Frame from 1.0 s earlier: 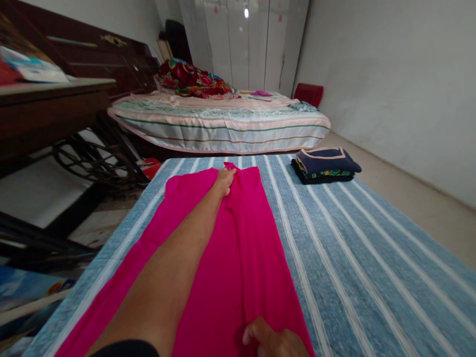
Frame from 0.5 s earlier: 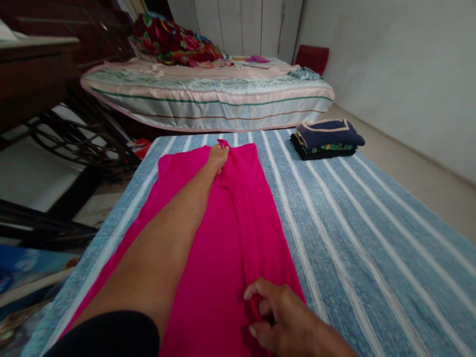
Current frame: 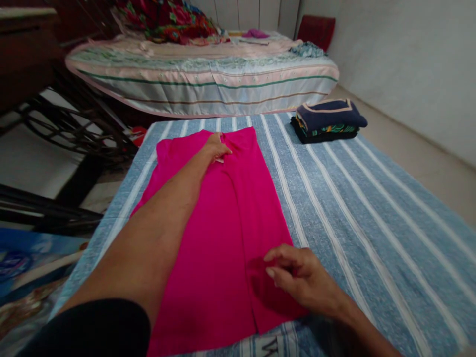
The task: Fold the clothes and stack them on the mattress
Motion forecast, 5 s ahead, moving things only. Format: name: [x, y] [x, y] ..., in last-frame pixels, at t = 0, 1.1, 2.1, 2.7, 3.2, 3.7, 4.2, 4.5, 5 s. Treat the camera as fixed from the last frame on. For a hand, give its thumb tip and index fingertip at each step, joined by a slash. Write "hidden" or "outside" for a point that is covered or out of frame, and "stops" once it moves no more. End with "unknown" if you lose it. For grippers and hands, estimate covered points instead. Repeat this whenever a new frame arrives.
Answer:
bright pink shirt: [214, 228] [208, 205] [213, 178] [215, 178] [214, 176] [215, 178] [211, 179] [208, 178] [208, 185]
left hand: [232, 152]/[228, 139] [221, 157]/[221, 141] [238, 135]/[238, 135] [247, 133]/[240, 133] [246, 128]/[245, 128] [244, 129]/[246, 124] [241, 125]/[238, 122] [238, 129]/[235, 131] [228, 144]/[227, 144]

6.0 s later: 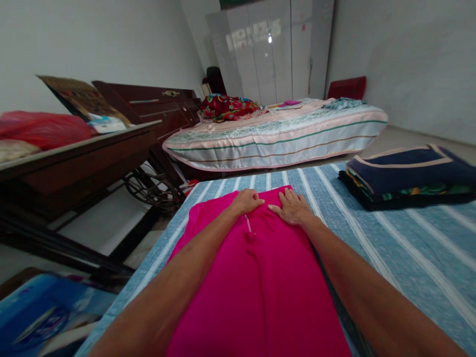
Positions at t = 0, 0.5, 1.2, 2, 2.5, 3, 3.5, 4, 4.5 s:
bright pink shirt: [242, 266] [240, 264] [241, 275] [245, 264] [250, 263] [246, 260] stops
left hand: [262, 202]/[258, 205] [257, 210]/[255, 212] [278, 231]/[280, 233] [282, 193]/[285, 192] [291, 191]/[288, 190] [289, 187]/[287, 183] [282, 189]/[281, 186] [275, 187]/[272, 185] [282, 186]/[280, 182]
right hand: [270, 204]/[280, 193] [269, 203]/[280, 193] [293, 197]/[283, 188] [295, 195]/[288, 192] [289, 193]/[291, 193] [286, 194]/[291, 193] [281, 194]/[287, 196] [275, 197]/[282, 190] [287, 194]/[286, 197]

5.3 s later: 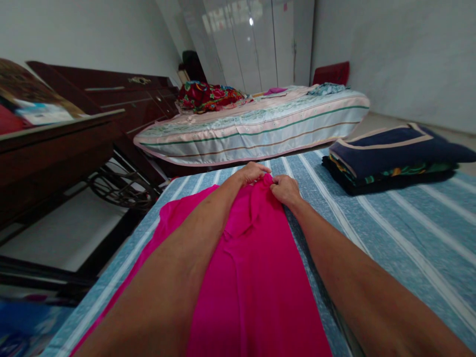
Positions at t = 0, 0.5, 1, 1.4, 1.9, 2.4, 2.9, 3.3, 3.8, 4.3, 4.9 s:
bright pink shirt: [225, 260] [224, 261] [224, 260] [224, 260] [225, 261] [224, 262] [225, 263] [225, 266] [227, 268] [227, 269] [225, 272]
left hand: [264, 179]/[272, 174] [264, 177]/[271, 173] [268, 177]/[273, 173] [271, 180]/[269, 174] [266, 180]/[269, 175] [267, 184]/[265, 180] [256, 188]/[258, 188] [254, 188]/[254, 188] [254, 189]/[253, 189] [253, 200]/[247, 198] [218, 211]/[218, 212]
right hand: [274, 186]/[270, 189] [274, 186]/[268, 186] [271, 185]/[275, 188] [271, 188]/[277, 189] [275, 185]/[271, 178] [273, 188]/[271, 188] [271, 189]/[269, 185] [261, 192]/[268, 183] [258, 194]/[262, 191] [255, 197]/[260, 189] [254, 199]/[261, 189]

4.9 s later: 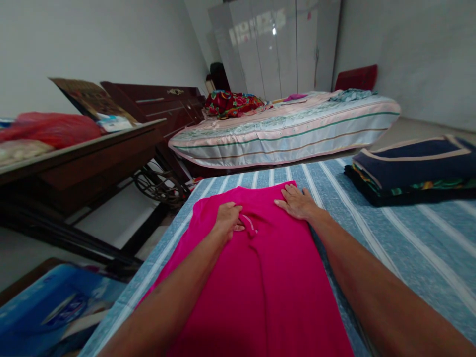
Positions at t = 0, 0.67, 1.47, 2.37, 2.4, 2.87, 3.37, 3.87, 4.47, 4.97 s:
bright pink shirt: [247, 264] [248, 268] [247, 277] [236, 292] [236, 292] [238, 285] [240, 285] [241, 286] stops
left hand: [243, 208]/[242, 210] [248, 222]/[248, 223] [256, 258]/[258, 259] [254, 263]/[267, 262] [254, 262]/[266, 259] [243, 223]/[248, 224] [245, 225]/[245, 216] [243, 222]/[246, 216] [243, 222]/[246, 222] [243, 223]/[247, 221]
right hand: [275, 200]/[281, 192] [275, 201]/[281, 192] [276, 204]/[282, 193] [267, 255]/[262, 252] [267, 255]/[262, 253] [270, 256]/[266, 261] [261, 254]/[268, 259] [267, 252]/[269, 259] [271, 253]/[268, 257] [274, 251]/[270, 257]

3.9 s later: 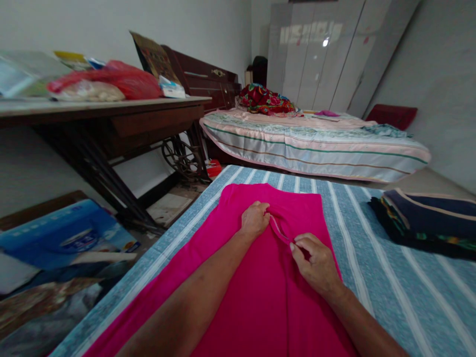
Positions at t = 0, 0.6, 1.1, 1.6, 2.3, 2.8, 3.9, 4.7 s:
left hand: [267, 214]/[269, 210] [268, 214]/[269, 215] [267, 215]/[269, 214] [269, 216]/[270, 208] [271, 220]/[278, 219] [278, 217]/[274, 221] [305, 227]/[292, 210] [307, 221]/[293, 206]
right hand: [294, 246]/[293, 252] [296, 248]/[291, 251] [301, 247]/[297, 251] [302, 246]/[299, 251] [301, 251]/[297, 255] [293, 251]/[294, 253] [287, 256]/[291, 262] [286, 256]/[291, 264]

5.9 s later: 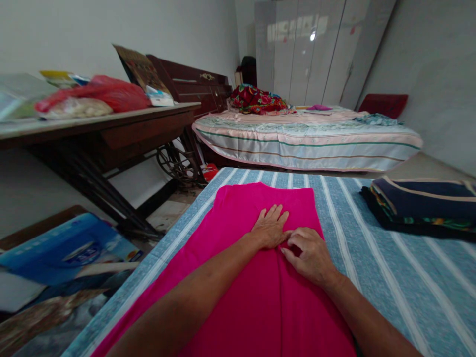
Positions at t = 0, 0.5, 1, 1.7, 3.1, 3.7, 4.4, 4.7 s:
bright pink shirt: [254, 268] [254, 269] [254, 270] [253, 268] [254, 270] [253, 268] [254, 271] [254, 280]
left hand: [294, 231]/[288, 214] [295, 232]/[288, 214] [295, 232]/[287, 214] [283, 226]/[284, 214] [278, 241]/[280, 251] [282, 223]/[280, 215] [292, 225]/[277, 209] [276, 226]/[268, 212]

